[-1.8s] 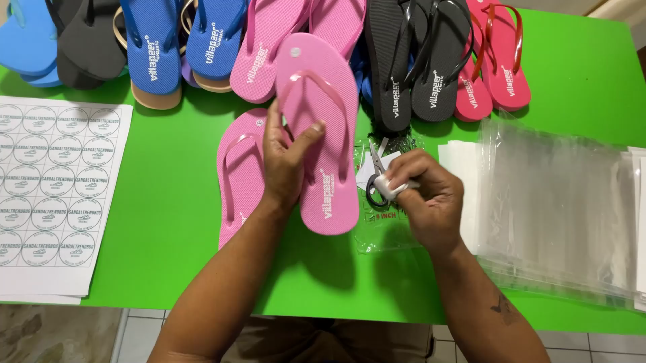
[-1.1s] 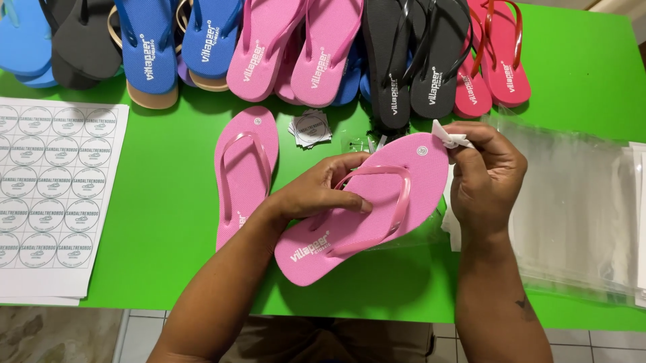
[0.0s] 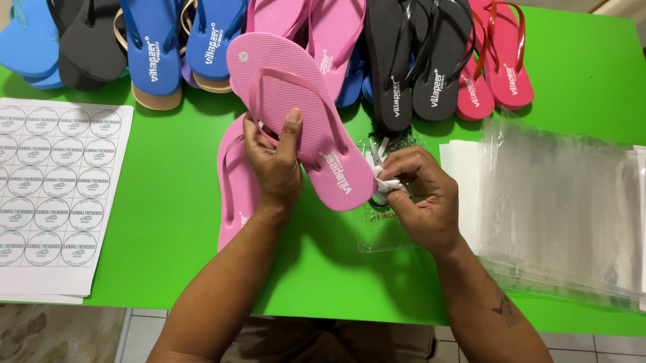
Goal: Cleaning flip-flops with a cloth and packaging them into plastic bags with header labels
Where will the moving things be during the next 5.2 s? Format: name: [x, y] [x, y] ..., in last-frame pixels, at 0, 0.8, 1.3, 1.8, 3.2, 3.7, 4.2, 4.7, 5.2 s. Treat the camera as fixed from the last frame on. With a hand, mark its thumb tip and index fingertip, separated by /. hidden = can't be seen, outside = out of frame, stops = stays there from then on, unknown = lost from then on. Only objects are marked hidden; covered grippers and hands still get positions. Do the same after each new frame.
pink flip-flop: [300, 121] [369, 167] [349, 230] [351, 205] [321, 143] [303, 133] [398, 187] [363, 228] [358, 195]
small white cloth: [388, 183] [481, 133] [418, 157] [425, 148] [399, 187] [401, 172] [497, 127] [424, 149] [421, 145]
left hand: [293, 112]/[272, 101] [273, 112]/[348, 134] [380, 188]/[385, 191] [357, 146]/[360, 150] [275, 105]/[278, 107] [248, 112]/[242, 111] [301, 103]/[361, 144] [387, 184]/[393, 187] [361, 143]/[368, 144]
right hand: [385, 183]/[385, 177] [473, 146]/[481, 137] [416, 168]/[409, 157] [424, 152]/[421, 144] [391, 188]/[391, 185] [383, 180]/[395, 167] [499, 134]/[499, 125] [423, 152]/[419, 146] [416, 151]/[421, 144]

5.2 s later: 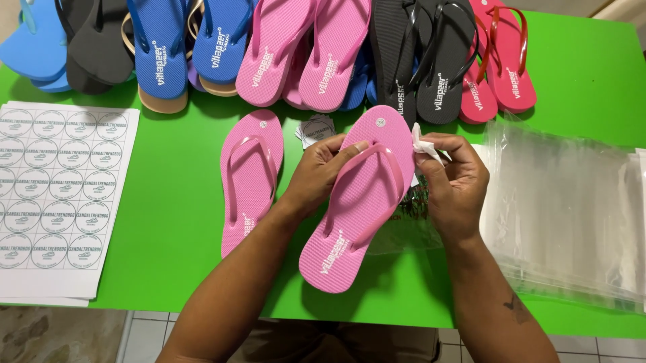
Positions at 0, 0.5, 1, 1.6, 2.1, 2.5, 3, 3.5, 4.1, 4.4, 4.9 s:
pink flip-flop: [361, 197] [347, 165] [357, 171] [365, 187] [344, 175] [342, 174] [361, 175] [395, 151] [344, 210] stops
pink flip-flop: [250, 186] [250, 186] [250, 186] [250, 186] [250, 186] [250, 186] [250, 186] [250, 186] [263, 213] [283, 225] [286, 220]
small white cloth: [425, 147] [394, 168] [414, 184] [414, 189] [429, 167] [436, 152] [453, 163] stops
left hand: [364, 145]/[371, 146] [323, 112]/[330, 114] [338, 120]/[342, 118] [367, 147]/[369, 139] [329, 126]/[330, 123] [327, 123]/[326, 123] [340, 130]/[335, 125] [294, 122]/[299, 94] [253, 169]/[249, 163] [268, 182]/[265, 176] [272, 175]/[270, 169]
right hand: [420, 153]/[425, 146] [387, 170]/[389, 164] [426, 156]/[407, 181] [390, 170]/[392, 178] [456, 141]/[424, 143] [450, 144]/[451, 140] [370, 195]/[396, 130] [424, 152]/[429, 131] [367, 189]/[371, 153] [369, 191]/[372, 161] [365, 201]/[367, 168]

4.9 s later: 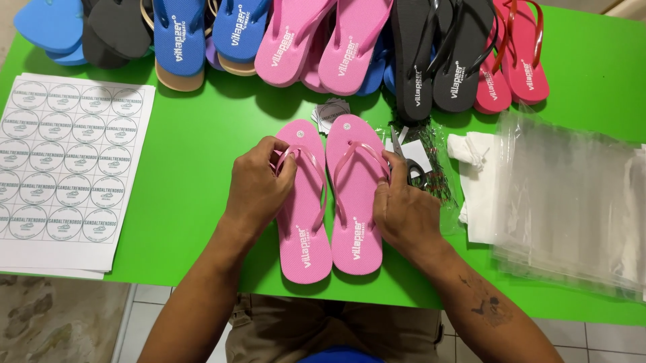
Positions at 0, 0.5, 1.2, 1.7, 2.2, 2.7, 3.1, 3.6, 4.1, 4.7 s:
left hand: [290, 156]/[288, 150] [310, 186]/[292, 113] [309, 189]/[294, 117] [311, 189]/[294, 118] [302, 188]/[298, 116] [382, 196]/[403, 152] [416, 205]/[419, 168] [414, 207]/[421, 173] stops
right hand: [382, 184]/[384, 152] [355, 197]/[366, 172] [340, 207]/[368, 128] [338, 207]/[366, 129] [344, 203]/[369, 131] [416, 162]/[405, 147] [423, 169]/[414, 166] [456, 128]/[448, 118] [441, 131]/[438, 131] [430, 127]/[429, 127]

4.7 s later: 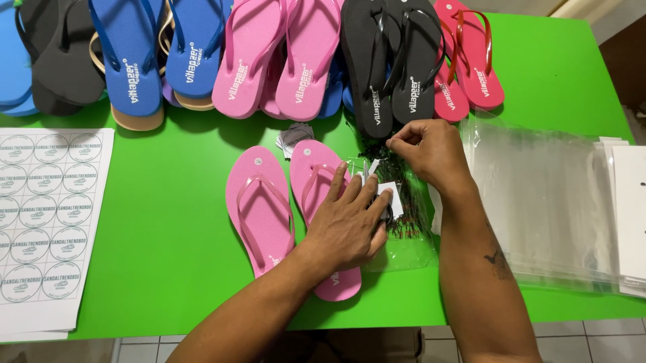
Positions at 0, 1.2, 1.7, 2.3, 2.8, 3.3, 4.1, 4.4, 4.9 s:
thin black loop fastener: [388, 144] [394, 126] [435, 94] [415, 94] [351, 130] [328, 138] [296, 207] [294, 206] [292, 198]
left hand: [384, 225]/[388, 192] [394, 240]/[399, 203] [393, 242]/[400, 205] [391, 243]/[400, 205] [337, 168]/[339, 157] [319, 139]/[313, 141] [285, 213]/[279, 206] [282, 208]/[273, 198] [272, 204]/[266, 200]
right hand: [393, 143]/[392, 142] [394, 119]/[401, 120] [429, 88]/[434, 99] [430, 85]/[419, 86] [357, 114]/[394, 39] [335, 144]/[333, 124] [304, 204]/[318, 209] [302, 206]/[314, 208] [309, 201]/[315, 197]

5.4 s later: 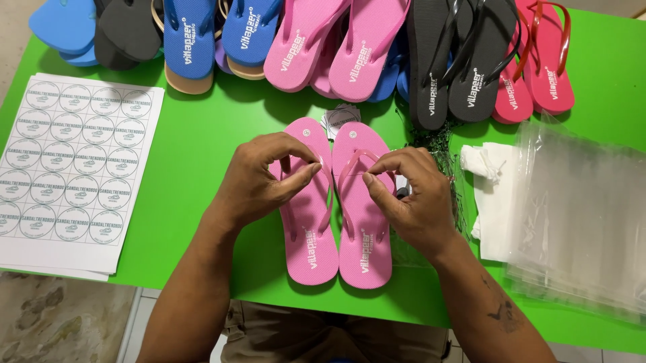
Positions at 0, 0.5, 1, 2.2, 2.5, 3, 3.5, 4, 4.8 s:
left hand: [319, 168]/[320, 164] [339, 171]/[340, 161] [338, 172]/[339, 161] [340, 169]/[341, 166] [337, 168]/[342, 167] stops
right hand: [365, 174]/[368, 173] [359, 173]/[362, 171] [351, 171]/[352, 169] [346, 173]/[348, 168] [345, 173]/[345, 170] [344, 172]/[344, 171] [344, 174]/[344, 171] stops

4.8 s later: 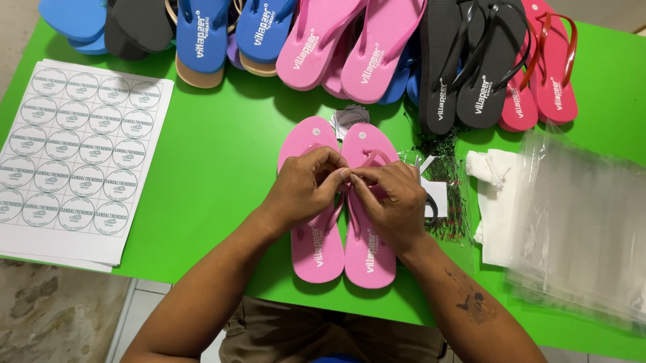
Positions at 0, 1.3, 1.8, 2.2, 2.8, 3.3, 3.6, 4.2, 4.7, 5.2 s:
pink flip-flop: [369, 205] [434, 127] [444, 74] [443, 79] stops
pink flip-flop: [313, 200] [360, 109] [375, 61] [378, 90] stops
thin black loop fastener: [350, 175] [411, 107] [403, 113] [396, 118] [386, 125] [386, 125] [386, 125] [386, 125] hidden hidden
clear plastic bag with white header: hidden [631, 245] [614, 230] [602, 230] [551, 236] [461, 247] [474, 236] [424, 146] [408, 164] [428, 150]
left hand: [345, 171]/[347, 170] [399, 112]/[419, 85] [434, 71]/[427, 16] [399, 157]/[409, 98] [428, 212]/[428, 203] [399, 188]/[405, 187] [406, 189]/[411, 187] [325, 104]/[320, 103] [298, 86]/[307, 110] [319, 101]/[322, 123]
right hand: [352, 177]/[352, 170] [506, 243]/[500, 242] [496, 237]/[549, 223] [543, 246]/[547, 238] [471, 239]/[477, 246] [512, 241]/[593, 241] [518, 253]/[549, 252] [524, 135]/[513, 170] [513, 146]/[503, 138] [543, 142]/[530, 148]

